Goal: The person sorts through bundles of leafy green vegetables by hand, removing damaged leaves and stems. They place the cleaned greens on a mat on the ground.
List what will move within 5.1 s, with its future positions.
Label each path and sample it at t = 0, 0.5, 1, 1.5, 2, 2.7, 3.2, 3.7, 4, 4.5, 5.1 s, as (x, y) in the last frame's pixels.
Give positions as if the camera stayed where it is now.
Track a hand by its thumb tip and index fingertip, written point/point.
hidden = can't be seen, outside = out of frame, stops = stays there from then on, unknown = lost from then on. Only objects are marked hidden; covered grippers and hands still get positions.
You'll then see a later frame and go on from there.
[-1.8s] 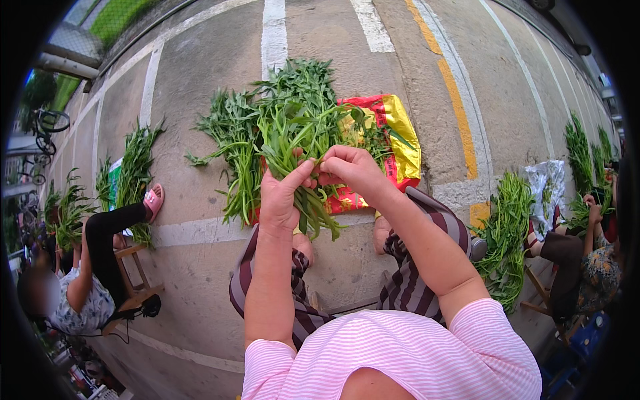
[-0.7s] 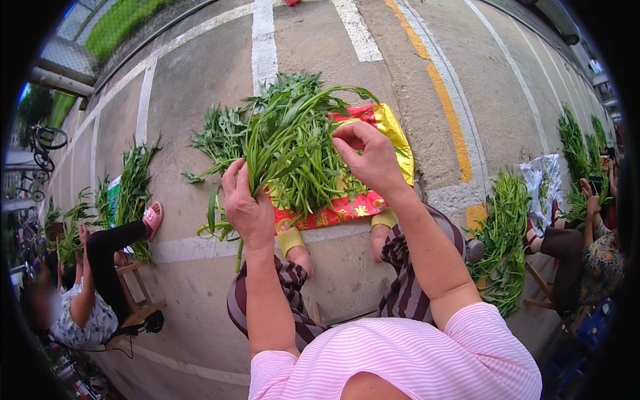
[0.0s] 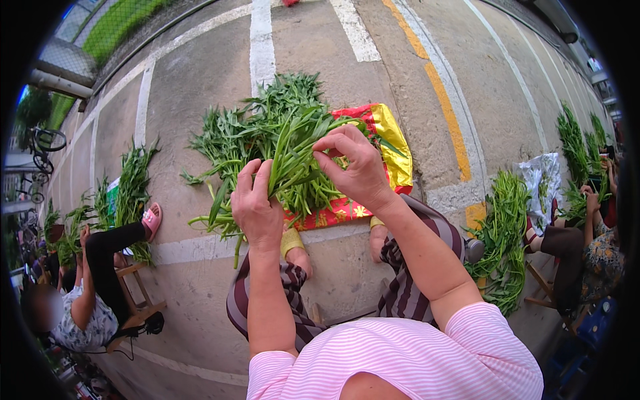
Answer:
bunch of water spinach: (288, 160) (276, 162) (285, 169) (218, 182) (262, 195) (267, 198) (304, 125) (304, 151) (281, 174) (238, 157) (283, 160)
left hand: (265, 191)/(267, 162) (246, 190)/(251, 162) (257, 192)/(267, 163) (238, 174)/(232, 168) (235, 169)/(247, 168) (242, 172)/(248, 172) (256, 165)/(265, 161) (272, 174)/(325, 178) (276, 173)/(302, 146) (279, 187)/(273, 185) (301, 194)/(297, 184)
right hand: (321, 154)/(323, 147) (320, 156)/(321, 150) (347, 126)/(344, 127) (299, 215)/(303, 178) (286, 231)/(287, 210) (292, 247)/(287, 214) (338, 148)/(322, 143) (338, 176)/(300, 172) (315, 211)/(289, 222) (304, 173)/(307, 163) (300, 192)/(295, 182)

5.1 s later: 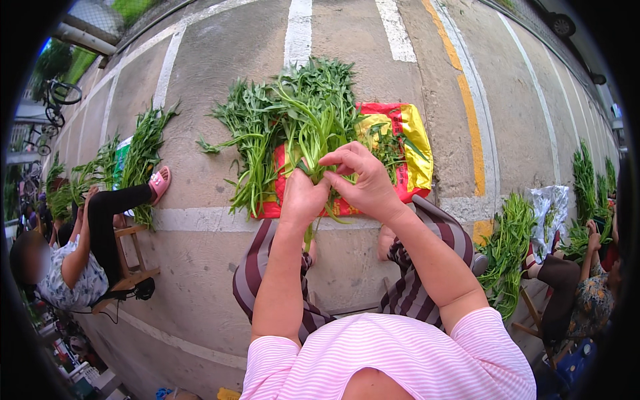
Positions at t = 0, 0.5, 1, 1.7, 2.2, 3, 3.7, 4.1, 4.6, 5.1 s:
bunch of water spinach: (315, 140) (319, 142) (330, 153) (287, 146) (266, 150) (267, 146) (276, 140) (281, 141) (274, 138) (261, 141)
left hand: (327, 177)/(325, 166) (327, 183)/(312, 158) (318, 184)/(308, 157) (300, 151)/(297, 149) (286, 147)/(275, 145) (282, 148)/(275, 144) (282, 156)/(283, 140) (290, 156)/(292, 141) (283, 150)/(286, 140) (279, 146)/(269, 137)
right hand: (331, 174)/(328, 163) (328, 179)/(330, 170) (336, 165)/(336, 165) (368, 139)/(365, 128) (354, 146)/(353, 136) (350, 160)/(352, 152) (322, 187)/(314, 172) (318, 182)/(319, 167) (323, 180)/(325, 178) (338, 179)/(336, 174)

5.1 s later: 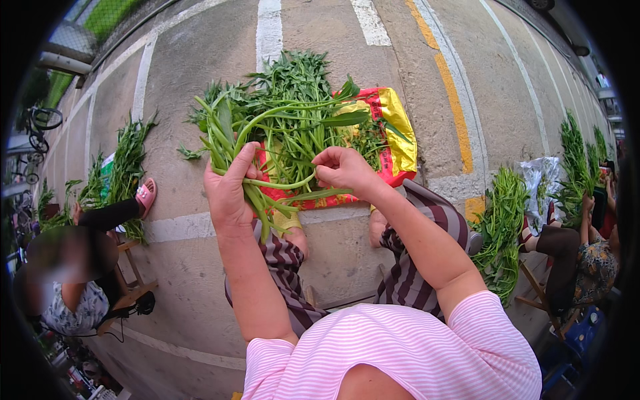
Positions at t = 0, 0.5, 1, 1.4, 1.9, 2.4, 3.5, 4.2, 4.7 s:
bunch of water spinach: (232, 142) (237, 139) (284, 134) (323, 135) (182, 119) (202, 112) (233, 120) (258, 110) (258, 110)
left hand: (250, 146)/(240, 137) (249, 146)/(237, 139) (269, 147)/(259, 144) (252, 166)/(244, 158) (161, 141)/(154, 134) (190, 145)/(187, 137) (249, 171)/(236, 151) (277, 152)/(271, 155) (304, 150)/(287, 141)
right hand: (317, 171)/(315, 166) (332, 159)/(329, 159) (377, 135)/(376, 132) (399, 135)/(397, 132) (399, 139)/(397, 136) (386, 171)/(389, 164) (370, 191)/(372, 181) (379, 196)/(375, 180) (377, 199)/(375, 183)

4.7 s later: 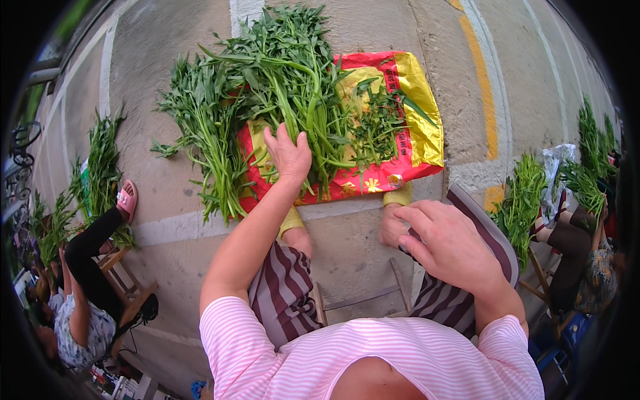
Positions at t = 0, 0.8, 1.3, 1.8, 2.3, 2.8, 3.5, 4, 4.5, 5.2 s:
bunch of thick-stemmed water spinach: (305, 115) (277, 120) (267, 121) (263, 120) (259, 118) (243, 103) (165, 186) hidden (115, 353) (86, 341)
left hand: (302, 136)/(279, 124) (288, 145)/(269, 129) (269, 140)/(272, 131) (271, 129)/(275, 127) (266, 130)/(264, 132) (244, 126)/(242, 125) (170, 159)/(195, 147) (149, 331)/(172, 338) (123, 258)/(129, 252) (110, 270)/(112, 263)
right hand: (407, 240)/(404, 215) (419, 242)/(416, 215) (415, 242)/(411, 214) (413, 241)/(409, 213) (414, 241)/(413, 215) (413, 247)/(409, 219) (379, 234)/(381, 215) (329, 225)/(301, 208) (284, 249)/(276, 236) (282, 228)/(283, 224)

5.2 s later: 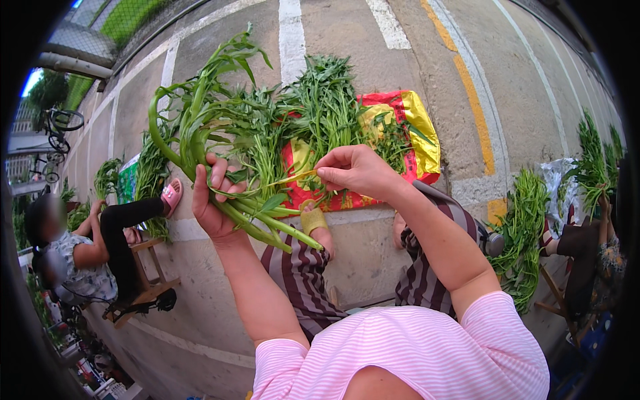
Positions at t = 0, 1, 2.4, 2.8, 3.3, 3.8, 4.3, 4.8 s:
bunch of thick-stemmed water spinach: (200, 145) (218, 118) (224, 118) (220, 120) (234, 125) (243, 129) (252, 130) (265, 120)
yellowed leaf: (298, 177) (321, 158) (305, 178) (308, 176) (324, 158) hidden hidden hidden
left hand: (196, 169)/(208, 157) (213, 147)/(225, 136) (219, 145)/(234, 136) (215, 144)/(229, 134) (231, 141)/(247, 132) (240, 133)/(256, 127) (251, 128)/(265, 125) (266, 125)/(281, 119)
right hand: (319, 170)/(318, 174) (347, 155)/(341, 160) (316, 193)/(308, 187) (323, 179)/(318, 183) (348, 148)/(342, 156) (354, 144)/(353, 140) (365, 141)/(361, 137) (332, 173)/(323, 158)

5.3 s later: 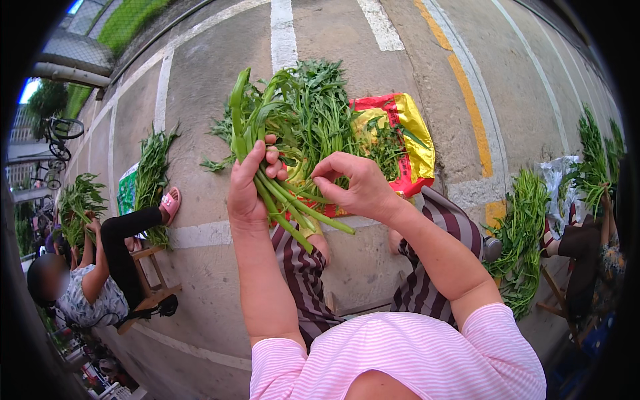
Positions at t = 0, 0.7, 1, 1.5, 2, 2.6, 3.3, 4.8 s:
bunch of thick-stemmed water spinach: (254, 135) (250, 137) (244, 132) (257, 129) (248, 138) (243, 137) (245, 130) (273, 131)
left hand: (256, 143)/(269, 137) (246, 152)/(266, 141) (233, 151)/(255, 138) (252, 151)/(267, 138) (260, 147)/(264, 138) (258, 150)/(262, 141) (242, 156)/(252, 149) (267, 169)/(282, 163)
right hand: (319, 182)/(319, 176) (348, 136)/(347, 144) (353, 138)/(357, 119) (324, 158)/(318, 160) (333, 149)/(325, 146) (339, 148)/(341, 148) (350, 144)/(348, 145) (334, 147)/(332, 126)

